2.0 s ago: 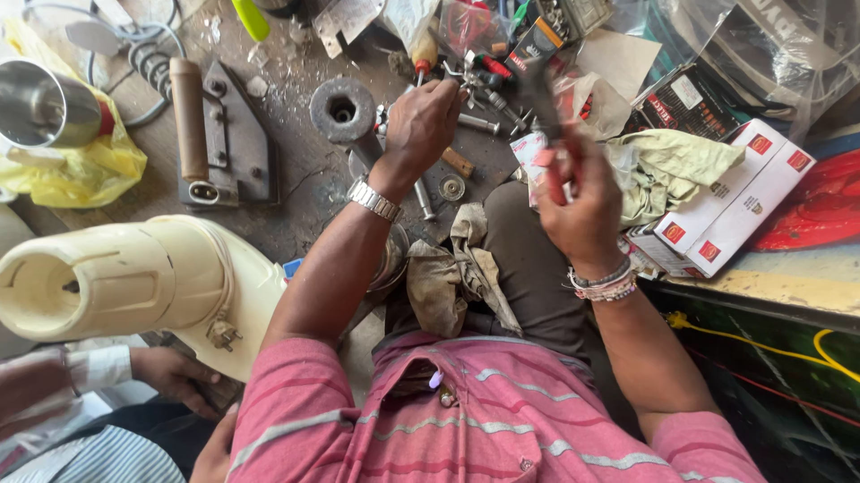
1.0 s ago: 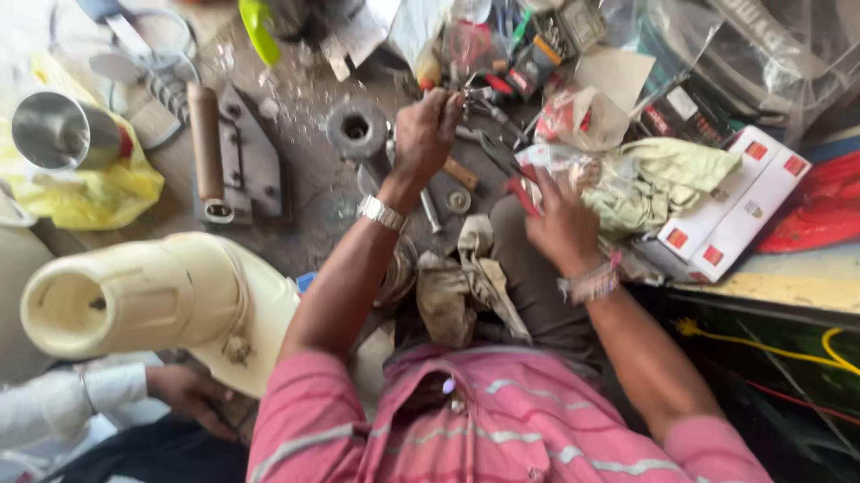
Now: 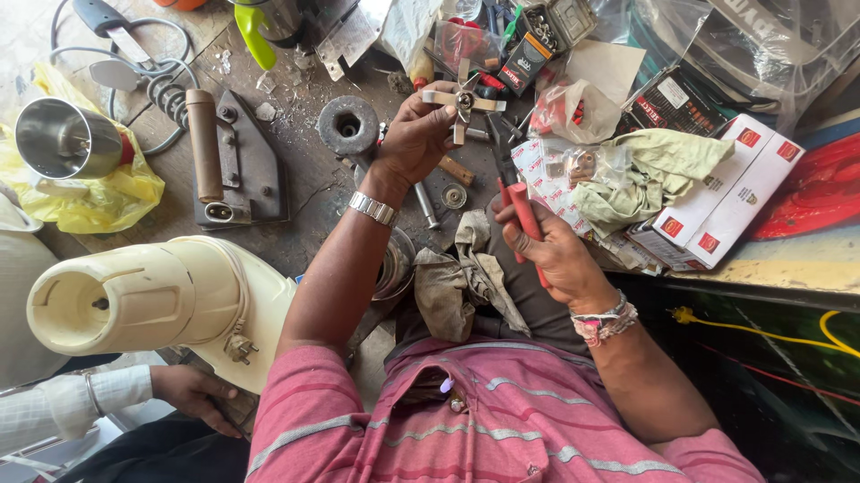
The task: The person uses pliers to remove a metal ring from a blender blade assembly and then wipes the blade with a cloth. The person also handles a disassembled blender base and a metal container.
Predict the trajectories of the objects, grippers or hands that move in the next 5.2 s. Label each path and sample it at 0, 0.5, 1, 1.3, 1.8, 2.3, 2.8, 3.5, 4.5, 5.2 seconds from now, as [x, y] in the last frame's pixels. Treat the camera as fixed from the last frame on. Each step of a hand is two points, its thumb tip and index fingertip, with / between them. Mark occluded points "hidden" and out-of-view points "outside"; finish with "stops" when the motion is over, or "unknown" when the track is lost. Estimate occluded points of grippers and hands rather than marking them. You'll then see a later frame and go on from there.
red-handled pliers: [512, 192] [498, 179] [501, 175] [500, 169] [518, 160] [513, 169] [518, 164] [520, 185] [510, 184] [506, 180]
cross-shaped blender blade assembly: [464, 101] [476, 106] [482, 113] [482, 115] [496, 117] [490, 130] [491, 125] [473, 117] [469, 108] [455, 139]
left hand: [448, 109]/[458, 93] [459, 115]/[466, 101] [463, 117]/[471, 108] [467, 118]/[476, 111] [491, 135]/[489, 119] [483, 145]/[479, 133] [486, 139]/[467, 142] [468, 117]/[449, 129] [464, 109]/[453, 118] [450, 132]/[443, 132]
right hand: [508, 229]/[502, 222] [495, 213]/[498, 202] [500, 208]/[494, 198] [501, 208]/[488, 199] [507, 195]/[505, 200] [497, 224]/[493, 200] [527, 226]/[505, 190] [513, 237]/[507, 202] [503, 225]/[515, 194] [507, 217]/[519, 187]

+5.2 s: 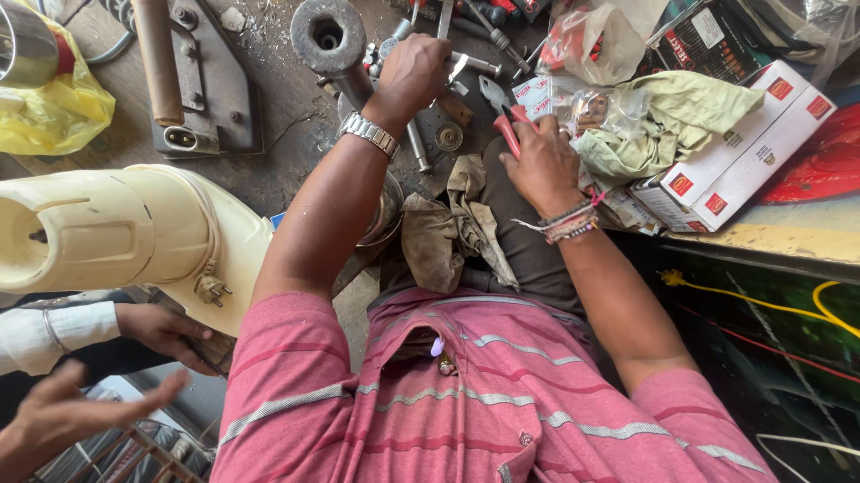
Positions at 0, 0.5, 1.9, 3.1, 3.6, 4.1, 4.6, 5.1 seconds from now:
red-handled pliers: [508, 121] [502, 103] [510, 104] [510, 104] [510, 104] [527, 104] [545, 59] [557, 63]
cross-shaped blender blade assembly: [454, 70] [467, 72] [450, 80] [445, 99] [457, 31] [474, 16] outside [447, 0]
steel shaft rod: [477, 64] [477, 64] outside [494, 41] [460, 94] [456, 101] stops
left hand: [449, 60]/[441, 61] [447, 60]/[457, 61] [427, 68]/[427, 64] [428, 86]/[428, 84] [445, 24]/[442, 16] [455, 6]/[458, 11] outside [425, 2]/outside
right hand: [504, 163]/[519, 130] [499, 91]/[504, 77] [493, 6]/outside [489, 43]/[500, 38] [456, 106]/[474, 77] [527, 132]/[536, 93] [556, 94]/[574, 74] [509, 135]/[499, 104]

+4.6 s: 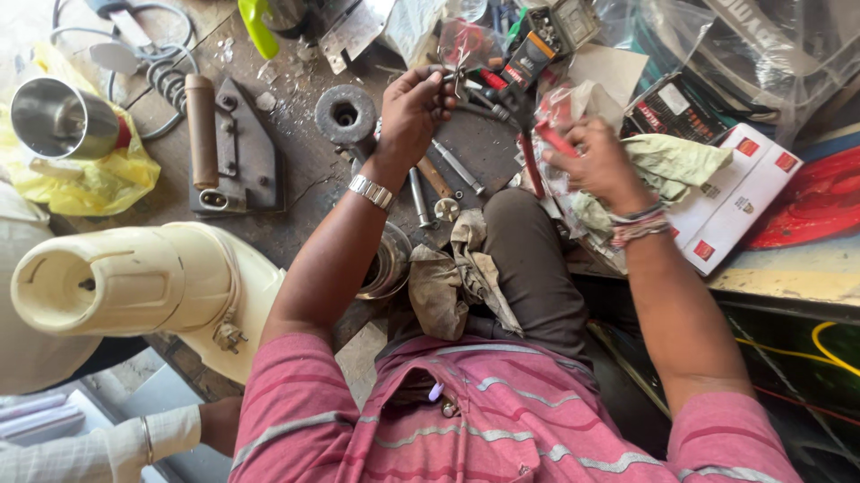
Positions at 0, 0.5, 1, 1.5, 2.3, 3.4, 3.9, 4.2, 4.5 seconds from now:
red-handled pliers: [531, 130] [531, 137] [486, 155] [475, 155] [505, 119] [465, 101] [463, 103] stops
cross-shaped blender blade assembly: [454, 74] [448, 84] [447, 92] [442, 93] [487, 70] [500, 72] [488, 82] [489, 92] [488, 92]
steel shaft rod: [458, 166] [458, 166] [458, 166] [458, 166] [458, 166] [466, 164] [570, 93] [527, 84] [515, 87]
left hand: [435, 76]/[444, 72] [429, 85]/[434, 81] [427, 89]/[436, 85] [424, 84]/[435, 86] [446, 87]/[463, 108] [443, 136]/[435, 125] [439, 144]/[431, 131] [443, 153]/[432, 138] [444, 155]/[432, 136]
right hand: [548, 157]/[564, 139] [506, 194]/[495, 167] [478, 211]/[471, 175] [467, 212]/[460, 187] [514, 148]/[484, 137] [470, 179]/[474, 159] [562, 114]/[556, 121] [514, 108]/[505, 123] [501, 116]/[495, 126]

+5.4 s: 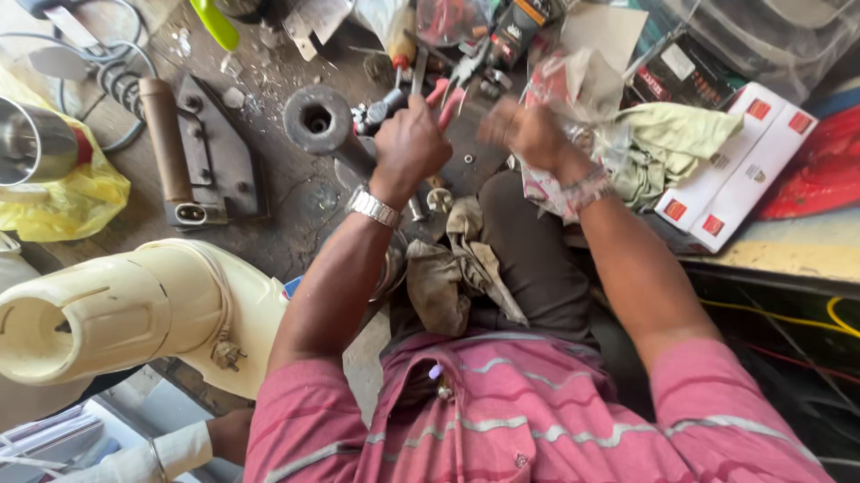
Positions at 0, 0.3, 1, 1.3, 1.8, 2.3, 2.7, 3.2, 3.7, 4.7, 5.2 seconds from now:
red-handled pliers: [449, 91] [452, 90] [461, 88] [458, 79] [462, 82] [445, 80] [446, 79] [440, 77] [491, 96] [491, 124] [481, 154]
cross-shaped blender blade assembly: [484, 64] [489, 63] [495, 58] [495, 48] [486, 49] [477, 50] [477, 45] [465, 43] [520, 50] [468, 75] [455, 80]
steel shaft rod: hidden hidden hidden [555, 48] [590, 81] [634, 124] [553, 123] [488, 123] hidden hidden [498, 125]
left hand: [434, 128]/[420, 115] [438, 132]/[423, 116] [441, 128]/[431, 113] [441, 122]/[426, 106] [436, 125]/[422, 110] [429, 124]/[418, 104] [430, 126]/[417, 111] [430, 131]/[430, 133] [494, 169]/[474, 122] [462, 90]/[455, 89] [455, 84]/[439, 95]
right hand: [490, 113]/[500, 118] [491, 108]/[502, 114] [525, 81]/[521, 82] [546, 67]/[545, 77] [539, 99]/[527, 119] [559, 130]/[551, 133] [529, 124]/[521, 114] [500, 131]/[517, 117] [466, 124]/[457, 119] [487, 166]/[508, 138] [495, 205]/[494, 180]

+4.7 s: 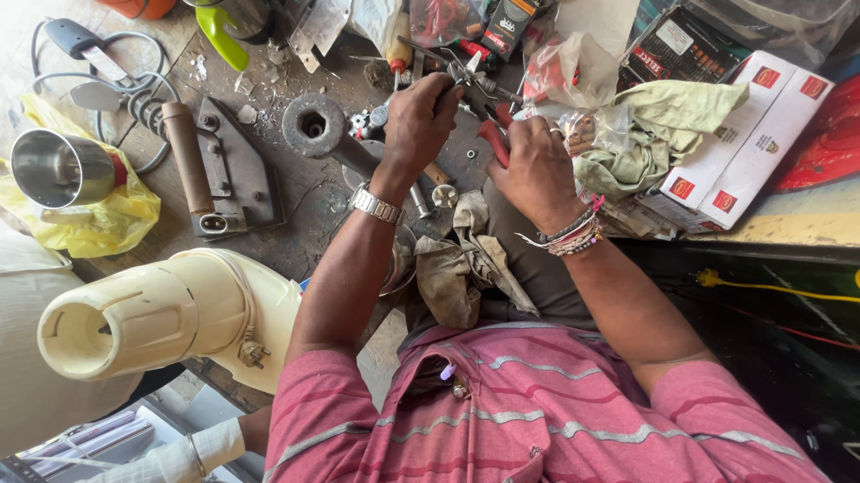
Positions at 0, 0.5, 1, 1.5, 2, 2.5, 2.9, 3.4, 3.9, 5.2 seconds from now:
red-handled pliers: [493, 121] [487, 151] [501, 147] [512, 142] [502, 145] [502, 141] [502, 156] [508, 160] [505, 163] [508, 95]
cross-shaped blender blade assembly: [465, 75] [454, 82] [449, 74] [452, 73] [437, 74] [430, 67] [447, 108] [450, 141] [463, 130] [457, 142]
left hand: [461, 91]/[454, 90] [454, 85]/[440, 97] [447, 76]/[442, 89] [431, 73]/[442, 77] [412, 67]/[425, 81] [419, 60]/[427, 83] [430, 112]/[428, 115] [448, 116]/[430, 112] [450, 127]/[446, 133] [446, 129]/[444, 135]
right hand: [493, 162]/[511, 134] [504, 200]/[502, 176] [517, 203]/[504, 175] [513, 192]/[521, 178] [509, 195]/[511, 174] [506, 193]/[506, 177] [510, 195]/[516, 168] [520, 199]/[525, 163] [514, 188]/[510, 186] [513, 126]/[522, 125]

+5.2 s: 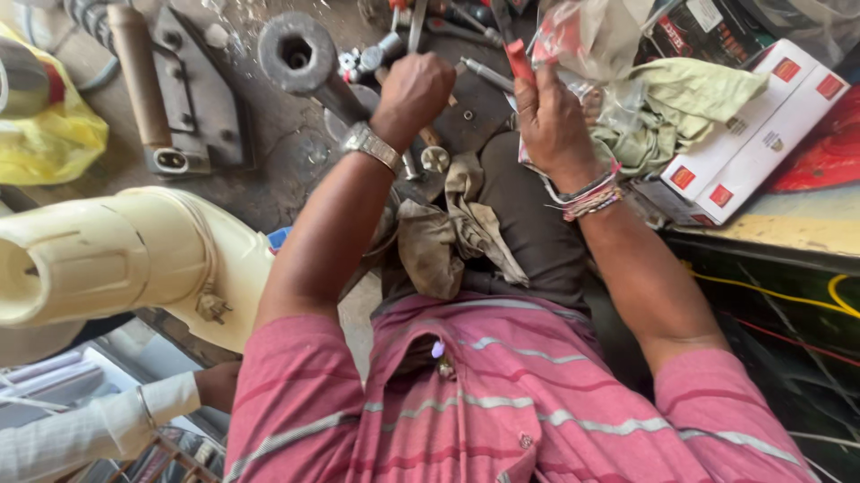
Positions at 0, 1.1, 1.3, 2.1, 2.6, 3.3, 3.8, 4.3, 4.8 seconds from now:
red-handled pliers: [515, 51] [486, 82] [474, 102] [513, 101] [494, 103] [494, 99] [503, 95] [513, 93] [503, 97]
cross-shaped blender blade assembly: [451, 99] [446, 74] [446, 73] [476, 7] outside outside [469, 8] [500, 18] outside
left hand: [442, 83]/[438, 89] [426, 71]/[424, 76] [428, 75]/[426, 79] outside/[455, 17] [431, 2]/[440, 12] [437, 3]/[448, 4] [450, 7]/[463, 12] [480, 34]/[473, 31] [457, 6]/[460, 29]
right hand: [516, 87]/[525, 88] [486, 106]/[477, 120] [475, 109]/[466, 130] [506, 140]/[507, 141] [487, 150]/[489, 137] [490, 148]/[492, 115] [493, 141]/[492, 140] [508, 129]/[497, 126] [496, 138]/[492, 137]

